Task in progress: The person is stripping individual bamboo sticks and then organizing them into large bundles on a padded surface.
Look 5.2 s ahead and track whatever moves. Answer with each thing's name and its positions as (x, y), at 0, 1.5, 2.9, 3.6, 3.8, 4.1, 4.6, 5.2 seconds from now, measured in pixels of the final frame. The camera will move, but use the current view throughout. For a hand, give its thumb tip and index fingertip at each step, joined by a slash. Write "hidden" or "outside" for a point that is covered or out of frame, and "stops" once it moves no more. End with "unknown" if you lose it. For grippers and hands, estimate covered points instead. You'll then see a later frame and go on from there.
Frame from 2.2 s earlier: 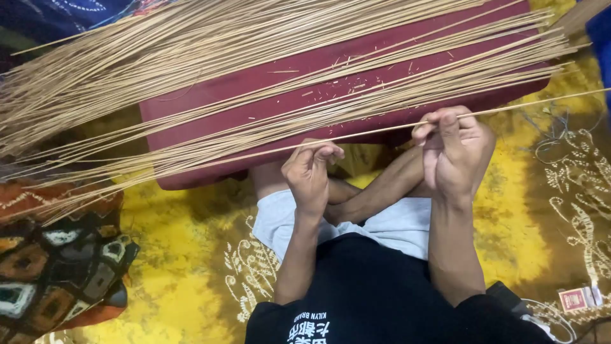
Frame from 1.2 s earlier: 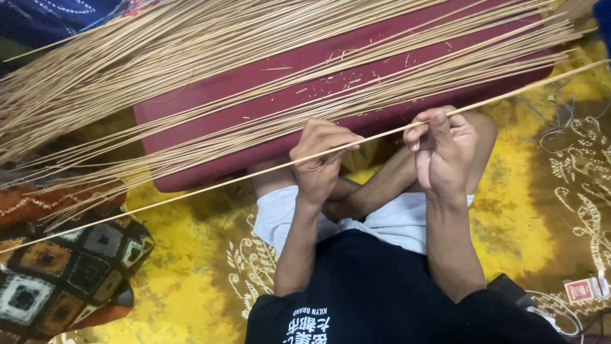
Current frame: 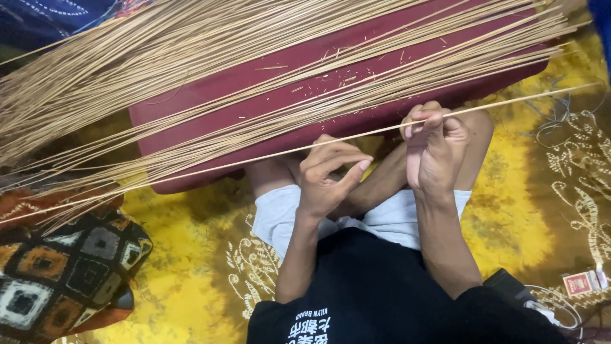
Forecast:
single bamboo stick: (291, 150) (204, 162) (231, 145) (264, 103) (280, 89) (288, 86) hidden hidden
left hand: (368, 160)/(369, 160) (301, 140)/(312, 139) (259, 136)/(269, 125) (170, 147)/(177, 138) (138, 144)/(151, 144) (149, 134)/(163, 148) (230, 124)/(217, 106) (240, 109)/(230, 104)
right hand: (438, 114)/(415, 120) (403, 131)/(400, 119) (425, 104)/(436, 105) (453, 42)/(457, 38) (468, 24)/(473, 8) (452, 22)/(453, 11) (434, 43)/(432, 22) (402, 54)/(408, 37)

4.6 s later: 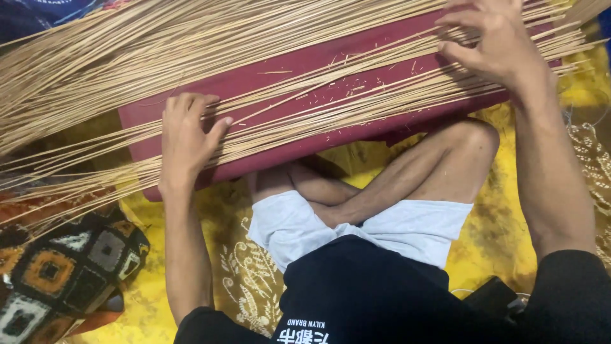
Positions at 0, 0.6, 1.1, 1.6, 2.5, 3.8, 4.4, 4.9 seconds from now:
small bundle of bamboo sticks: (298, 82) (299, 83) (296, 69) (296, 69) (298, 68) (299, 70) (300, 68) (304, 67)
left hand: (229, 121)/(216, 101) (240, 105)/(230, 99) (224, 91)/(219, 88) (221, 89)/(219, 89) (223, 88)/(223, 89) stops
right hand: (444, 46)/(444, 24) (410, 56)/(417, 39) (416, 39)/(417, 37) (415, 37)/(418, 35) (418, 36)/(419, 30) (418, 35)/(419, 33) (416, 37)/(419, 36) (416, 28)/(415, 28)

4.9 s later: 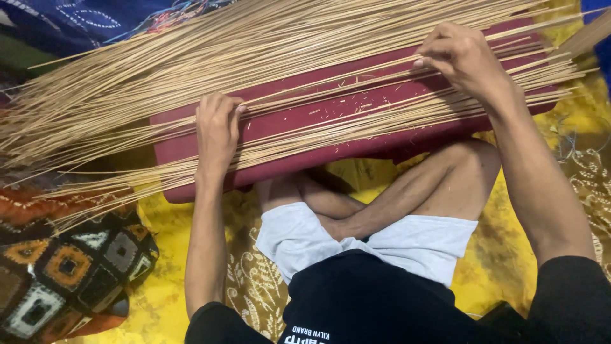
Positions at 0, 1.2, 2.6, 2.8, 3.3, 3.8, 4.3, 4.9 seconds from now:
small bundle of bamboo sticks: (317, 89) (316, 87) (313, 87) (312, 88) (309, 81) stops
right hand: (422, 57)/(421, 57) (421, 57)/(417, 53) (411, 72)/(410, 69) (415, 66)/(412, 66) (412, 59)/(417, 58) (418, 56)/(427, 62) (423, 59)/(429, 59) (422, 55)/(419, 50)

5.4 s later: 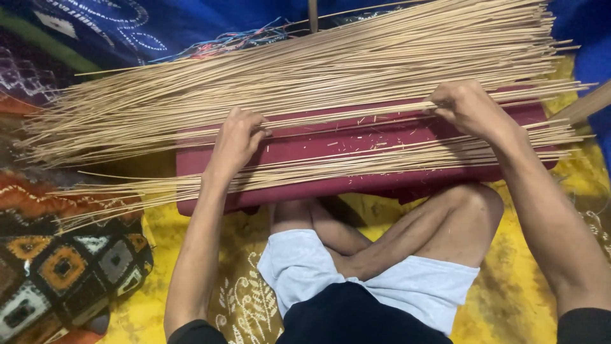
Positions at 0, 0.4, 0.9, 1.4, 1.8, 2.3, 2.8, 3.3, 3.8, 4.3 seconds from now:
right hand: (433, 112)/(430, 109) (439, 110)/(434, 104) (437, 112)/(435, 110) (436, 115)/(432, 108) (420, 121)/(428, 108) (428, 106)/(427, 105) stops

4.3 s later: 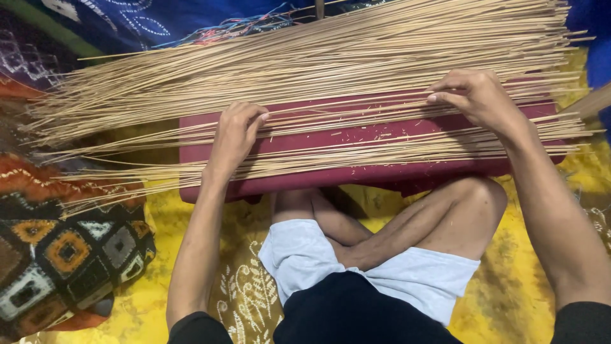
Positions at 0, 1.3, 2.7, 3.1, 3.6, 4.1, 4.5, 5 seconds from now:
small bundle of bamboo sticks: (332, 115) (332, 131) stops
single bamboo stick: hidden hidden (556, 188) (536, 162) (546, 168) (539, 184) stops
left hand: (267, 118)/(268, 115) (273, 125)/(275, 121) (316, 179)/(334, 181) (287, 173)/(310, 167) (317, 179)/(330, 169) (305, 174)/(320, 185) (339, 178)/(345, 184) (339, 180)/(348, 192)
right hand: (438, 98)/(433, 93) (409, 95)/(413, 92) (500, 153)/(493, 140) (447, 145)/(427, 157) (429, 154)/(408, 168) (422, 169)/(400, 180) (430, 173)/(406, 182) (405, 174)/(388, 186)

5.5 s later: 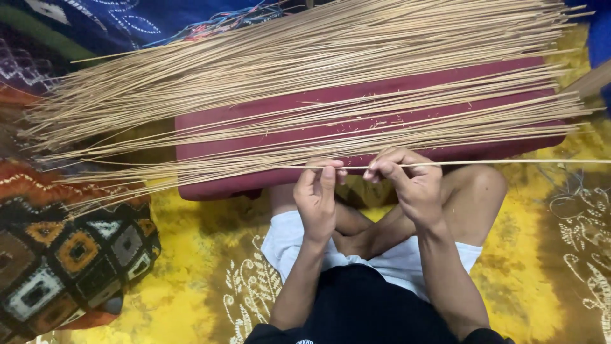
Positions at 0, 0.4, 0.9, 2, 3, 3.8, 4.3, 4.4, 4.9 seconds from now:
single bamboo stick: (530, 161) (530, 155) (504, 163) (457, 156) (424, 160) (411, 163) (386, 164) (360, 168) (352, 173)
left hand: (329, 164)/(343, 165) (331, 165)/(343, 153) (322, 164)/(338, 176) (335, 160)/(343, 164) (372, 180)/(376, 181) (348, 164)/(352, 165) (340, 168)/(346, 169) (338, 168)/(345, 172) (306, 174)/(330, 190)
right hand: (379, 163)/(372, 171) (386, 157)/(379, 168) (397, 158)/(384, 168) (393, 153)/(380, 160) (386, 159)/(387, 176) (401, 151)/(389, 158) (404, 152)/(388, 160) (395, 153)/(379, 161) (379, 161)/(366, 170)

